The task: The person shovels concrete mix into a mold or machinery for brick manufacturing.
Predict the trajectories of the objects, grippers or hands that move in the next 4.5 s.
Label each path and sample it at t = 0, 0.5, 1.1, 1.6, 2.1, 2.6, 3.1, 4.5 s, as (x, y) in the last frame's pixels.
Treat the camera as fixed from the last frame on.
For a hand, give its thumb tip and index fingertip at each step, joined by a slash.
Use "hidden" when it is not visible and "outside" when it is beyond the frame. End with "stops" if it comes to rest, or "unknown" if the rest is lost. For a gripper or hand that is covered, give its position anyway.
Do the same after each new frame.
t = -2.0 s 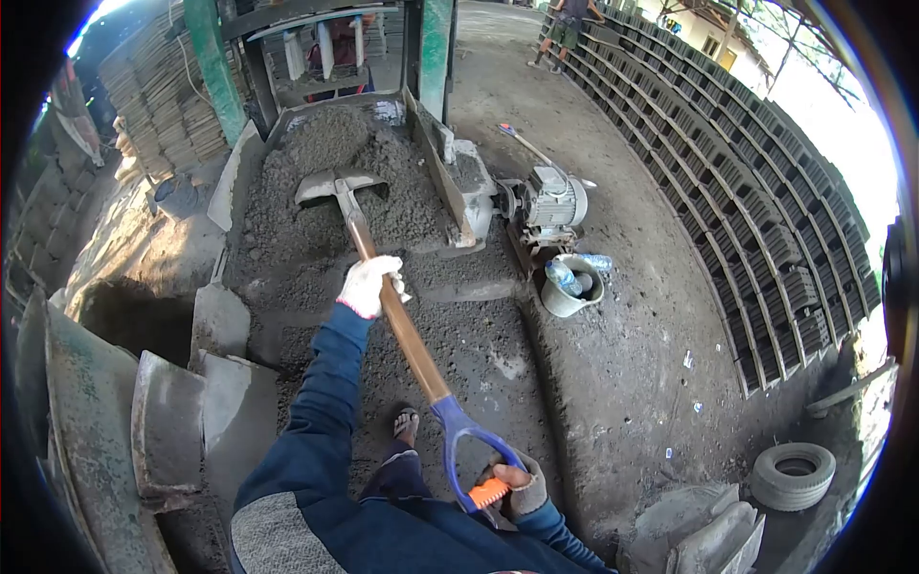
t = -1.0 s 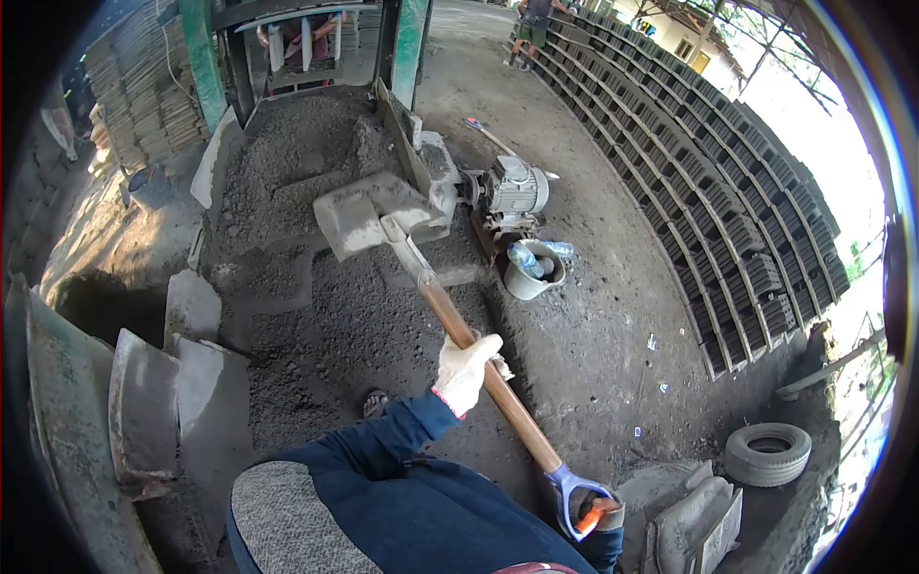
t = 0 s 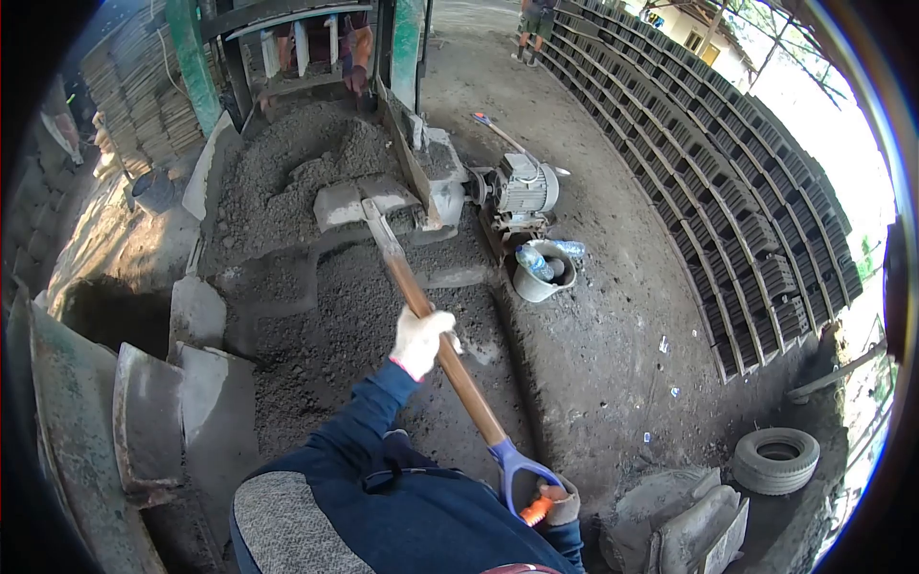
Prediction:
wooden shovel with blue D-handle: (424, 310) (386, 233) (422, 265) (328, 172) (367, 357) (399, 448) (419, 461) (495, 443)
plastic water bottle with blue label: (533, 261) (533, 261) (533, 261) (533, 261) (533, 261) (533, 261) (533, 261) (461, 306)
left hand: (448, 316)/(434, 308) (374, 177)/(376, 184) (359, 241)/(434, 248) (307, 153)/(318, 160) (373, 339)/(379, 342) (342, 463)/(351, 466) (377, 461)/(389, 463) (448, 471)/(456, 470)
right hand: (543, 487)/(540, 482) (498, 364)/(493, 360) unknown

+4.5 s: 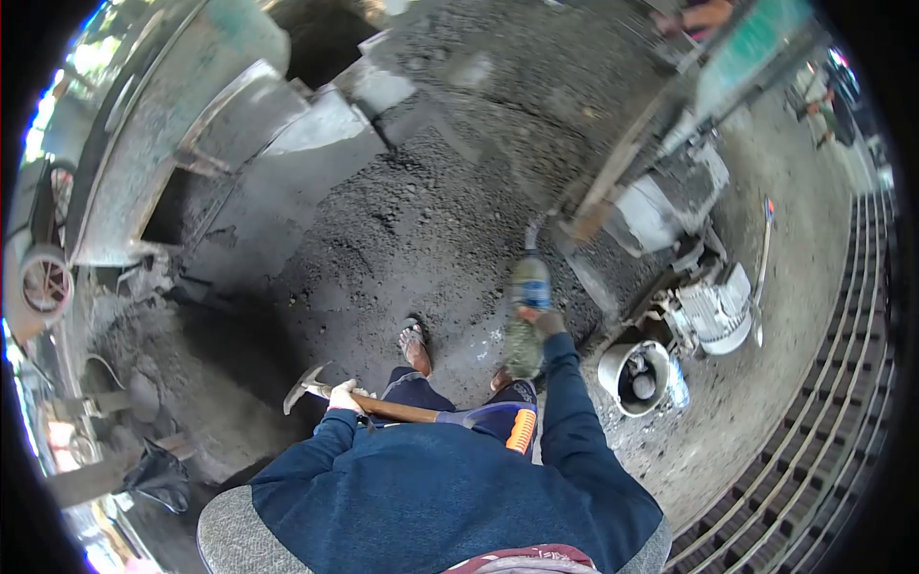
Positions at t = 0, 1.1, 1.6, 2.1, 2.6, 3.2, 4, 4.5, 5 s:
wooden shovel with blue D-handle: (398, 410) (347, 398) (360, 401) (380, 406) (402, 380) (279, 200) (333, 207) (454, 301) (417, 224)
plastic water bottle with blue label: (528, 313) (495, 233) (538, 297) (655, 362) (636, 364) stops
left hand: (351, 378)/(355, 384) (305, 383)/(307, 388) (317, 377)/(322, 383) (347, 379)/(351, 389) (349, 341)/(354, 349) (312, 184)/(316, 188) (358, 205)/(360, 210) (468, 298)/(465, 301) (434, 227)/(433, 232)
right hand: (519, 314)/(527, 313) (477, 219)/(509, 215) (529, 291)/(546, 291) (642, 363)/(658, 362) (592, 375)/(601, 357) (260, 230)/(258, 219) (334, 275)/(338, 259) (505, 407)/(507, 412) (485, 303)/(490, 300)

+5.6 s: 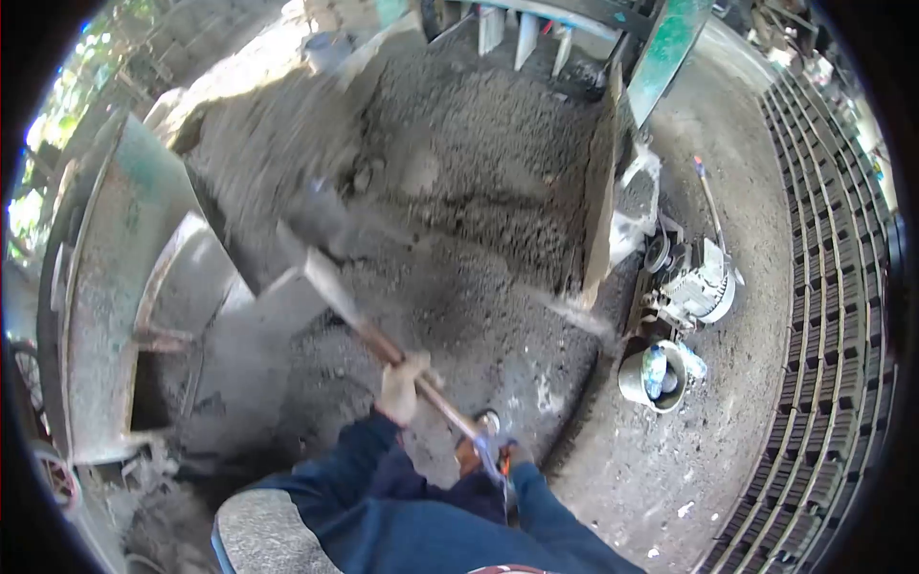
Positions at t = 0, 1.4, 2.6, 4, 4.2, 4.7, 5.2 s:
wooden shovel with blue D-handle: (391, 354) (381, 408) (383, 427) (416, 461) (406, 476) (359, 457) (406, 416)
left hand: (421, 360)/(424, 368) (398, 405)/(398, 409) (389, 417)/(393, 421) (429, 457)/(435, 466) (416, 467)/(419, 473) (373, 453)/(375, 457) (451, 464)/(452, 468)
right hand: (509, 447)/(508, 449) (475, 488)/(470, 489) (462, 497)/(462, 492) (518, 528)/(522, 528) (493, 530)/(498, 529) (469, 511)/(463, 510) (513, 530)/(509, 528)

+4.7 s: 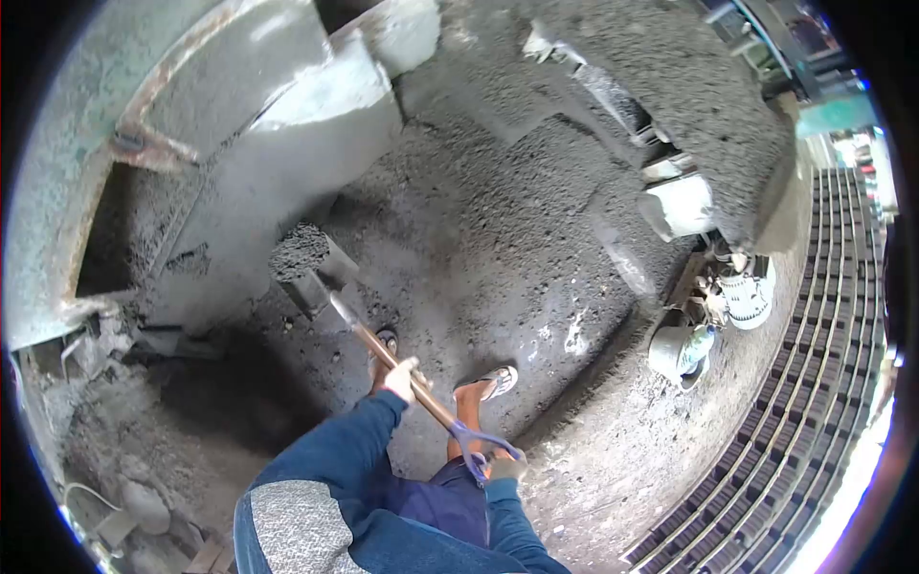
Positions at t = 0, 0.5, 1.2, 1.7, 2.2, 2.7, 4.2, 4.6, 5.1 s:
wooden shovel with blue D-handle: (391, 360) (503, 322) (548, 313) (572, 256) (543, 304) (487, 411) (530, 406) (486, 330) (540, 211)
left hand: (415, 359)/(416, 365) (583, 398)/(580, 403) (550, 353)/(542, 366) (559, 287)/(531, 290) (529, 325)/(522, 329) (488, 420)/(483, 421) (515, 430)/(512, 434) (466, 366)/(460, 369) (525, 238)/(507, 248)
right hand: (509, 449)/(502, 447) (544, 476)/(539, 474) (504, 405)/(501, 403) (545, 313)/(542, 315) (502, 401)/(499, 398) (441, 534)/(440, 534) (501, 512)/(499, 510) (433, 424)/(432, 422) (477, 265)/(473, 269)

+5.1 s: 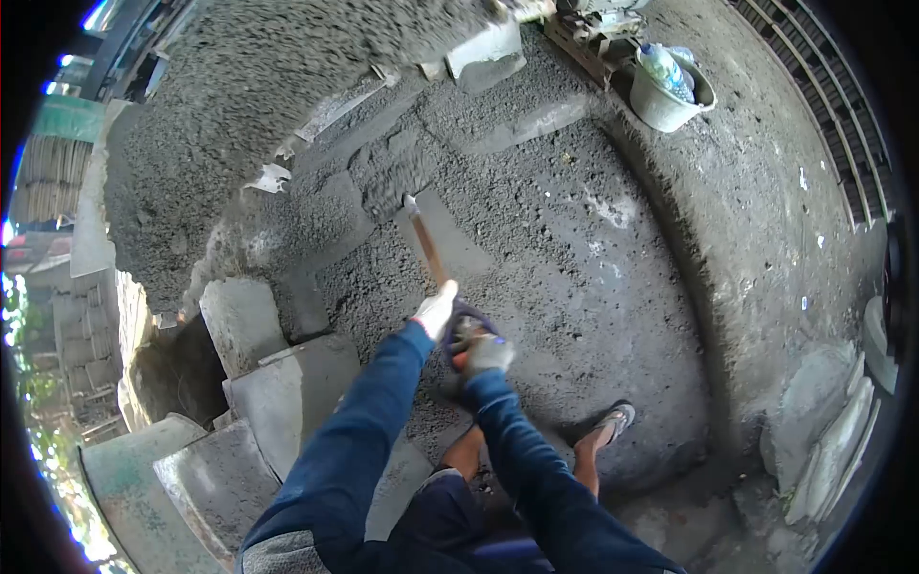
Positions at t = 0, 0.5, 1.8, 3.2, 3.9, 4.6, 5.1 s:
wooden shovel with blue D-handle: (432, 261) (486, 335) (610, 538) (735, 501) (779, 215) hidden hidden
left hand: (458, 291)/(465, 314) (500, 347)/(507, 359) outside unknown
right hand: (472, 357)/(476, 360) (544, 448)/(542, 445) (724, 537)/(716, 530) (783, 531)/(782, 524) unknown

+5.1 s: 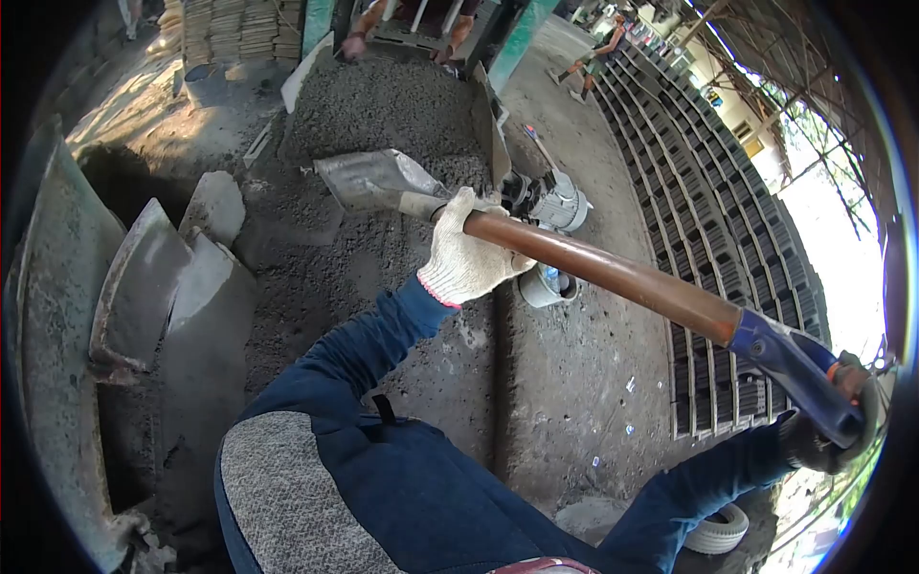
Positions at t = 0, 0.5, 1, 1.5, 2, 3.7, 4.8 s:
wooden shovel with blue D-handle: (538, 245) (436, 111) (460, 178) (399, 325) (367, 218) (325, 237) (340, 215)
left hand: (462, 190)/(494, 215) (395, 107)/(409, 118) (458, 145)/(460, 152) (406, 302)/(406, 305) (354, 190)/(354, 193) (340, 244)/(338, 247) (326, 198)/(327, 199)
right hand: (848, 393)/(856, 376) (592, 89)/(651, 88) (590, 321)/(590, 323) (527, 402)/(527, 404) (395, 244)/(400, 238) (390, 231)/(391, 234) (381, 224)/(377, 227)

